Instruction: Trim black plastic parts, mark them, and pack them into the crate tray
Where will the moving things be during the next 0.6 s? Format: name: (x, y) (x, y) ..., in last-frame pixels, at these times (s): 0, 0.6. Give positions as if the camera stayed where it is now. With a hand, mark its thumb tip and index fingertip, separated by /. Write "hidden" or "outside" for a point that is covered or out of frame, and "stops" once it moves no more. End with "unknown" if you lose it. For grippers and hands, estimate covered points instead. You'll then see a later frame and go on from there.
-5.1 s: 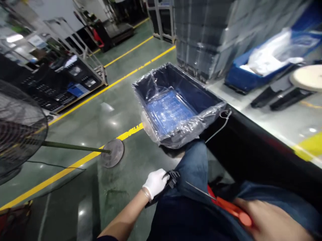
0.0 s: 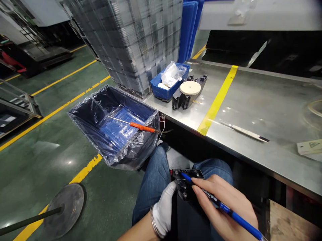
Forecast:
blue marker pen: (221, 206) (221, 216)
right hand: (197, 189)/(192, 184) (199, 198)/(195, 195)

